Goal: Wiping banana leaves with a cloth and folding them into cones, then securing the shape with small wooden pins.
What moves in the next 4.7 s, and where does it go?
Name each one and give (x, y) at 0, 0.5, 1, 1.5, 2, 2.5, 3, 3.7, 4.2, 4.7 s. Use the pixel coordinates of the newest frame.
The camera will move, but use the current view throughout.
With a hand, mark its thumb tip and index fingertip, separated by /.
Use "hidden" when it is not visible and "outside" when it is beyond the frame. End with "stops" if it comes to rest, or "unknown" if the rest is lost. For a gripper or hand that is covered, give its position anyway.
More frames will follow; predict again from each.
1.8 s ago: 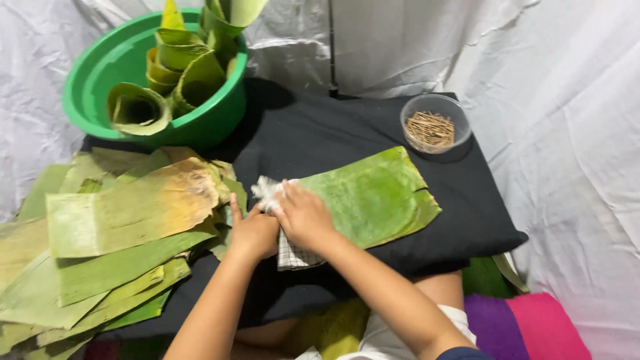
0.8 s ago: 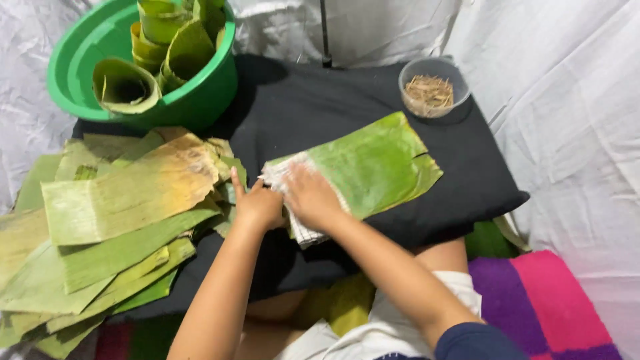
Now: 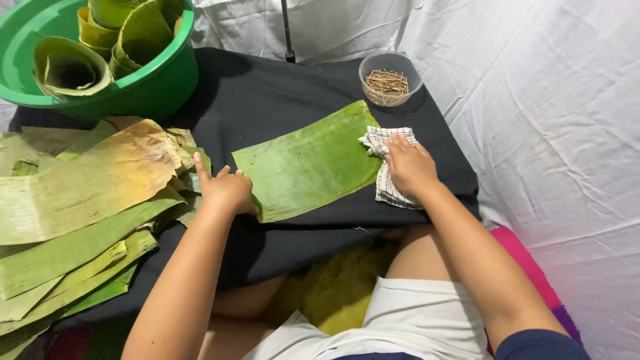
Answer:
white checked cloth: (392, 165) (305, 168) (327, 149) (283, 162) (364, 124) (278, 178) (399, 142) (421, 131) (421, 131) (423, 137)
green banana leaf piece: (315, 165) (322, 161) (315, 167) (321, 159) (309, 169) (324, 157) (316, 165) (316, 151) (337, 168) (345, 153)
left hand: (256, 210)/(242, 183) (260, 209)/(245, 188) (258, 215)/(241, 188) (256, 214)/(242, 189) (258, 217)/(243, 186) (257, 209)/(243, 190) (253, 216)/(253, 189) (234, 181)/(238, 157) (249, 174)/(248, 159) (281, 202)/(269, 170)
right hand: (387, 157)/(387, 143) (288, 173)/(280, 157) (301, 169)/(297, 146) (261, 176)/(252, 167) (342, 133)/(336, 118) (256, 185)/(252, 164) (401, 133)/(392, 124) (414, 140)/(395, 120) (402, 119)/(397, 105) (419, 128)/(421, 123)

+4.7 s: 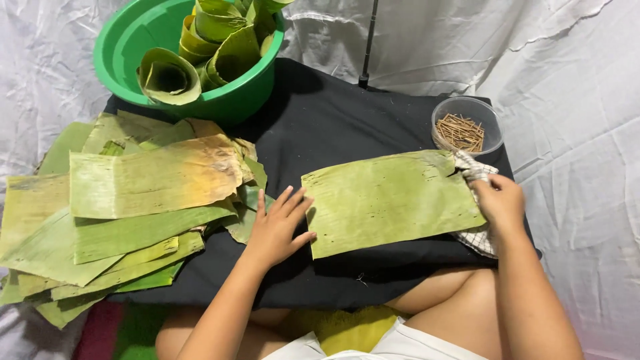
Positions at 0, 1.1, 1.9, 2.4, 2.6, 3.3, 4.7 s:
white checked cloth: (478, 205) (405, 179) (421, 180) (338, 205) (342, 202) (472, 206) (495, 207)
green banana leaf piece: (390, 201) (377, 201) (368, 201) (379, 200) (377, 201) (376, 206) (348, 193)
left hand: (315, 235)/(310, 200) (310, 239)/(303, 209) (303, 239)/(294, 212) (297, 244)/(296, 214) (296, 242)/(293, 214) (312, 191)/(303, 176) (294, 198)/(291, 187)
right hand: (474, 186)/(477, 181) (391, 179)/(394, 158) (411, 177)/(407, 159) (312, 214)/(312, 186) (327, 204)/(320, 183) (464, 199)/(465, 184) (420, 176)/(416, 171)

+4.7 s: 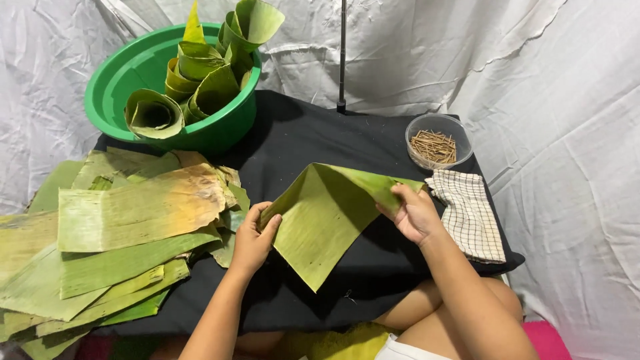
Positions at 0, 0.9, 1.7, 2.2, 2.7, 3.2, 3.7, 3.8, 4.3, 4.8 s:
green banana leaf piece: (330, 210) (355, 221) (361, 235) (350, 239) (365, 223) (361, 234) (359, 228) (359, 225) (350, 233) (358, 216)
left hand: (279, 218)/(276, 208) (266, 190)/(271, 176) (329, 268)/(336, 206) (336, 229)/(351, 252) (336, 270)/(335, 216) (351, 277)/(344, 229) (353, 270)/(318, 204) (330, 244)/(339, 236) (331, 228)/(349, 237) (338, 229)/(353, 229)
right hand: (396, 189)/(392, 184) (374, 244)/(369, 228) (401, 227)/(379, 224) (367, 266)/(360, 237) (368, 241)/(369, 214) (381, 212)/(366, 218) (358, 242)/(355, 223) (365, 230)/(359, 214) (351, 240)/(350, 219) (350, 230)/(354, 212)

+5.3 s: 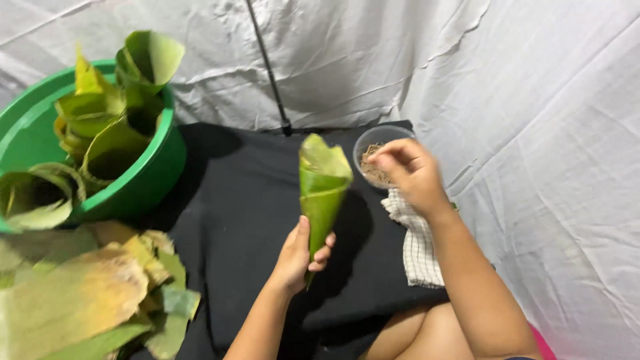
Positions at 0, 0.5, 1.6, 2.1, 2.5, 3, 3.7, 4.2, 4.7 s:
green banana leaf piece: (322, 195) (326, 146) (326, 151) (327, 151) (327, 150) (327, 151) (330, 149) (324, 146) (327, 141)
small wooden pin: hidden hidden hidden hidden hidden hidden (368, 149) (348, 150) (347, 153)
left hand: (300, 213)/(327, 215) (318, 162)/(336, 160) (329, 169)/(336, 158) (329, 168)/(336, 158) (330, 168)/(336, 158) (330, 168)/(335, 158) (325, 167)/(336, 160) (320, 165)/(334, 158) (324, 163)/(335, 154)
right hand: (376, 159)/(376, 153) (387, 160)/(385, 163) (375, 175)/(373, 173) (383, 161)/(385, 150) (384, 173)/(382, 171) (381, 165)/(378, 160) (376, 140)/(375, 136) (360, 140)/(364, 140) (358, 144)/(360, 144)

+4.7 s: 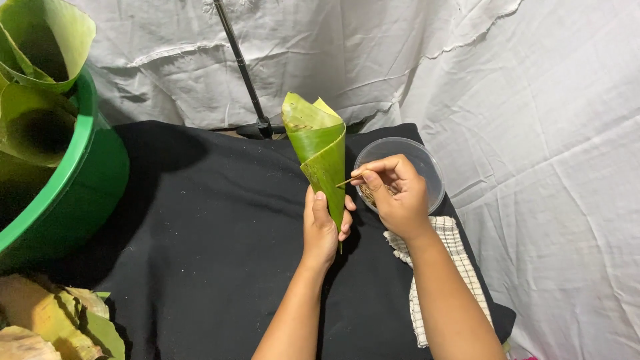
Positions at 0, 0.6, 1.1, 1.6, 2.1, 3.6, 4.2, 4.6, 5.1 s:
green banana leaf piece: (321, 158) (333, 154) (332, 151) (328, 153) (320, 150) (325, 339) outside outside outside
left hand: (317, 190)/(331, 174) (326, 193)/(340, 179) (329, 193)/(340, 171) (328, 191)/(336, 168) (335, 191)/(337, 177) (310, 298)/(309, 260) (193, 326)/(196, 308) (219, 307)/(204, 280) (186, 320)/(227, 290)
right hand: (365, 170)/(368, 170) (356, 173)/(357, 165) (370, 164)/(370, 162) (364, 166)/(365, 165) (350, 174)/(351, 169) (361, 251)/(361, 242) (275, 359)/(285, 335) outside outside

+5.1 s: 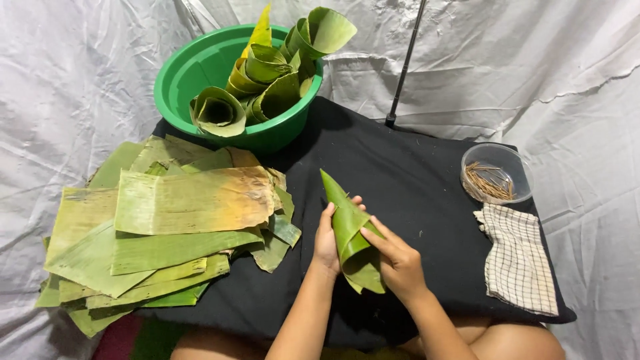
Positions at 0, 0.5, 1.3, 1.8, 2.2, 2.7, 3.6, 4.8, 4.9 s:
green banana leaf piece: (352, 235) (341, 218) (282, 99) (261, 49) stops
green plastic basin: (238, 90) (238, 90) (238, 90) (238, 90) (257, 95) (244, 93) (235, 79) (245, 78) (245, 78)
left hand: (331, 206)/(356, 200) (317, 219)/(326, 200) (273, 142)/(257, 110) (225, 126)/(231, 114) (197, 117)/(194, 121) (246, 136)/(233, 140) (207, 121)/(204, 131) (234, 259)/(207, 217) (232, 254)/(201, 213)
right hand: (382, 257)/(364, 232) (385, 254)/(369, 223) (316, 104)/(308, 83) (305, 85)/(292, 100) (283, 118)/(298, 120) (320, 94)/(319, 93) (311, 94)/(323, 87) (274, 204)/(285, 179) (264, 208)/(277, 180)

